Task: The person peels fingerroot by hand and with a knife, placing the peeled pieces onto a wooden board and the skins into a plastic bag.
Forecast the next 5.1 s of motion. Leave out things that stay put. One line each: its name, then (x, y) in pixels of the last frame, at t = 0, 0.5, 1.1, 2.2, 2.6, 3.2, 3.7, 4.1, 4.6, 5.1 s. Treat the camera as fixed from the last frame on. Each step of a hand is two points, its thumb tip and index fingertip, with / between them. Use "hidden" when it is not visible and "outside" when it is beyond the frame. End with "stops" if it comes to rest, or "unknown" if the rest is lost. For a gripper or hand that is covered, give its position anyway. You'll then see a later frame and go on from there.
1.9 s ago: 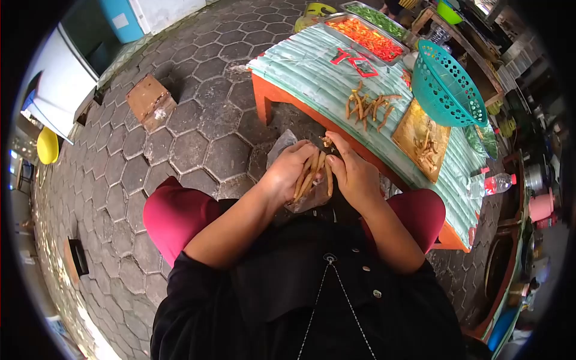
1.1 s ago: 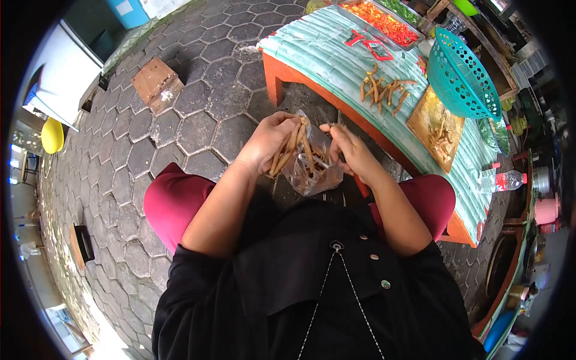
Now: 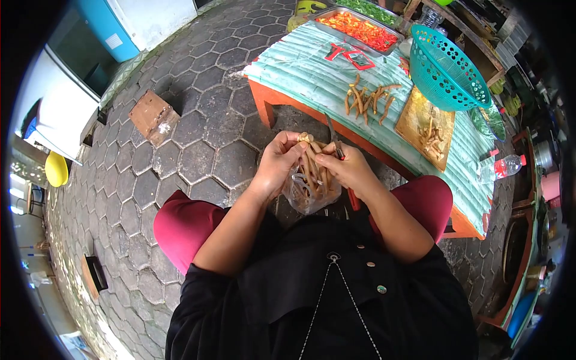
red-handled knife: (342, 160) (344, 164) (327, 175) hidden hidden hidden (359, 183) (386, 177) (383, 176) (323, 155)
large fingerroot cluster: (311, 159) (305, 164) (297, 155) (314, 162) (317, 165) (330, 164) (327, 150) (340, 160) (310, 167) (304, 177)
left hand: (304, 144)/(306, 139) (297, 140)/(304, 137) (281, 132)/(289, 131) (296, 139)/(300, 136) (299, 144)/(299, 139) (311, 154)/(309, 151) (301, 151)/(306, 141) (310, 157)/(307, 151) (316, 157)/(319, 151) (314, 156)/(316, 157)
right hand: (321, 156)/(322, 158) (324, 166)/(313, 156) (317, 190)/(309, 148) (322, 162)/(315, 131) (322, 162)/(315, 134) (322, 160)/(315, 146) (337, 146)/(330, 142) (336, 150)/(334, 130) (334, 152)/(333, 130) (325, 160)/(318, 133)

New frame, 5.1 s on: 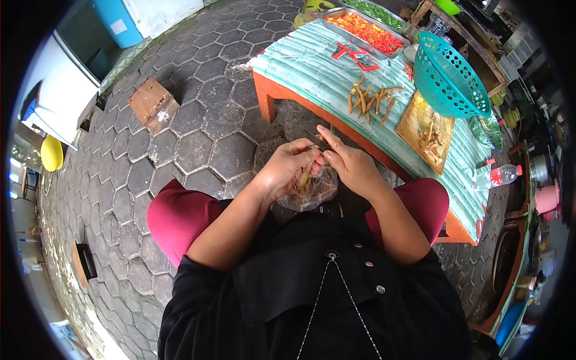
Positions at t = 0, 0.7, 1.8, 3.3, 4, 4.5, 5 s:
red-handled knife: (326, 149) (327, 150) (321, 148) (329, 150) (353, 194) (338, 174) (335, 163)
large fingerroot cluster: (306, 170) (305, 169) (299, 170) (298, 166) (281, 141) (289, 131) (290, 134)
left hand: (317, 150)/(319, 151) (316, 154)/(321, 152) (308, 147)/(313, 149) (307, 149)/(315, 148) (272, 128)/(273, 121) (273, 128)/(274, 122) (287, 134)/(288, 131)
right hand: (328, 154)/(322, 127) (327, 154)/(320, 130) (328, 155)/(319, 129) (329, 157)/(317, 134) (316, 161)/(315, 139) (324, 152)/(317, 135) (324, 151)/(317, 135)

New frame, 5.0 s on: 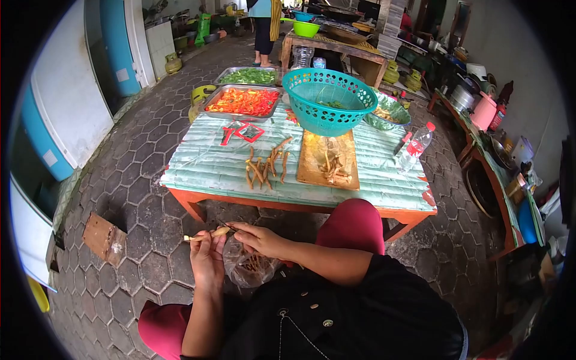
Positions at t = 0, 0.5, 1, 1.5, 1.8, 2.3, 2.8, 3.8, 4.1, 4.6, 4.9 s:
red-handled knife: (252, 239) (253, 244) (269, 253) (258, 247) (287, 229) (331, 162) (350, 174) (264, 225) (247, 232) (278, 264) (284, 261)
large fingerroot cluster: (207, 235) (207, 236) (211, 232) (223, 190) (253, 163) hidden hidden hidden hidden hidden hidden
branched fingerroot: hidden hidden hidden hidden hidden (329, 162) (321, 156) (248, 235) (242, 253) (239, 254) (245, 248)
left hand: (205, 235)/(205, 233) (208, 236)/(207, 233) (215, 233)/(211, 227) (228, 184)/(223, 186) (255, 161)/(251, 163) (282, 151)/(282, 149) (299, 154)/(310, 161) (243, 222)/(252, 218) (237, 237)/(245, 237) (235, 248)/(241, 251) (241, 250)/(248, 249)
right hand: (237, 236)/(229, 224) (237, 234)/(230, 227) (241, 236)/(235, 233) (255, 258)/(254, 230) (296, 242)/(289, 228) (334, 178)/(339, 165) (342, 164)/(338, 153) (264, 235)/(258, 208) (250, 243)/(242, 220) (243, 243)/(236, 239) (251, 232)/(248, 233)

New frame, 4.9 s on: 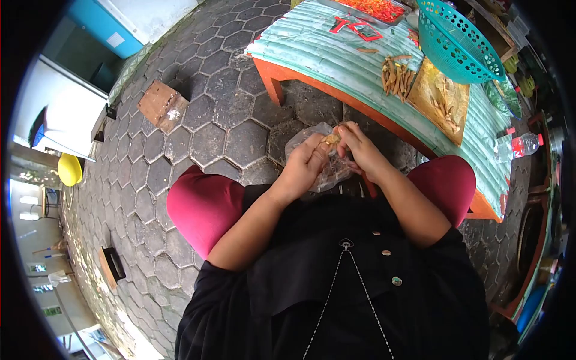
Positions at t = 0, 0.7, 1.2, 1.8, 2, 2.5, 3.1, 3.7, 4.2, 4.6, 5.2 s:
red-handled knife: (363, 178) (332, 131) (333, 132) (362, 163) (336, 131) (325, 146) (327, 136) (327, 130) (331, 133) (326, 128) (331, 135)
branched fingerroot: (328, 144) (314, 152) (320, 154) (317, 136) (301, 141) (292, 139) (317, 146) (326, 150) (325, 153) (318, 145) (313, 143)
left hand: (324, 144)/(332, 147) (315, 127)/(324, 133) (319, 134)/(322, 143) (314, 132)/(321, 136) (297, 121)/(314, 123) (284, 119)/(293, 118) (305, 126)/(313, 124) (316, 135)/(316, 137) (318, 140)/(319, 142) (321, 148)/(329, 143) (319, 141)/(321, 143)
right hand: (342, 130)/(336, 130) (336, 143)/(335, 112) (332, 141)/(331, 117) (341, 133)/(333, 119) (338, 139)/(332, 116) (327, 156)/(322, 124) (332, 144)/(326, 114) (330, 138)/(324, 113) (331, 141)/(324, 122) (335, 137)/(329, 124) (331, 143)/(325, 115)

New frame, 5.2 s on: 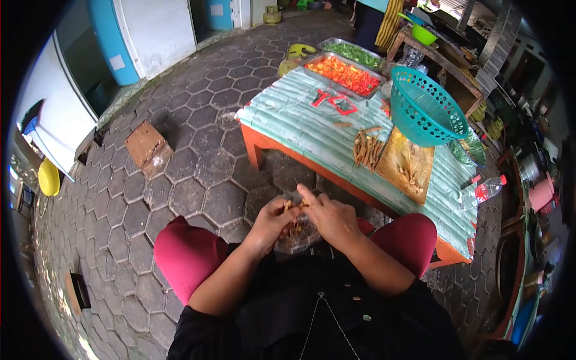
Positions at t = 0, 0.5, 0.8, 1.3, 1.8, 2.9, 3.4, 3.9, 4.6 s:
red-handled knife: (308, 205) (299, 199) (298, 194) (298, 197) (324, 218) (319, 199) (314, 200) (313, 218) (335, 189)
branched fingerroot: (292, 211) (281, 216) (281, 217) (282, 217) (283, 214) (296, 206) (322, 161) (350, 131) hidden
left hand: (297, 210)/(298, 212) (290, 202)/(292, 203) (290, 201)/(291, 201) (291, 202)/(293, 201) (287, 202)/(293, 193) (303, 202)/(307, 192) (329, 162)/(330, 156) (353, 127)/(348, 125) (305, 187)/(311, 176)
right hand: (307, 211)/(304, 188) (303, 208)/(302, 182) (306, 206)/(302, 183) (306, 206)/(300, 184) (310, 201)/(304, 182) (320, 207)/(313, 190) (316, 212)/(313, 194) (317, 230)/(320, 210) (329, 202)/(334, 179)

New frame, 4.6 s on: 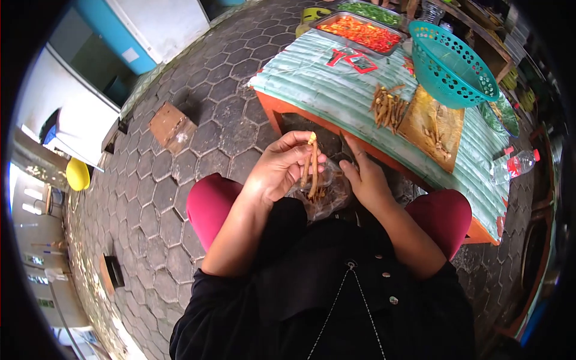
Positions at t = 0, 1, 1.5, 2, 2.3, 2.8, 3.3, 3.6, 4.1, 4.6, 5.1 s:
red-handled knife: (348, 151) (308, 166) (307, 164) (310, 168) (311, 170) (322, 167) (332, 164) (311, 166) (309, 167) (307, 166) (312, 167)
two-pronged fingerroot: (311, 165) (307, 173) (314, 185) (314, 190) (314, 190) (315, 182) (313, 174) (301, 178) (295, 167) stops
left hand: (309, 149)/(317, 137) (291, 164)/(297, 155) (302, 171)/(308, 163) (310, 178)/(310, 179) (312, 184)/(318, 178) (306, 167)/(321, 178) (319, 178)/(321, 178) (310, 172)/(310, 177) (302, 167)/(311, 162) (302, 169)/(303, 172) (302, 168)/(304, 172)
right hand: (342, 165)/(348, 140) (313, 183)/(311, 150) (320, 182)/(313, 153) (321, 183)/(318, 164) (322, 183)/(323, 170) (332, 172)/(337, 156) (334, 171)/(336, 149) (322, 179)/(316, 152) (319, 180)/(315, 147) (317, 179)/(310, 152) (319, 179)/(312, 154)

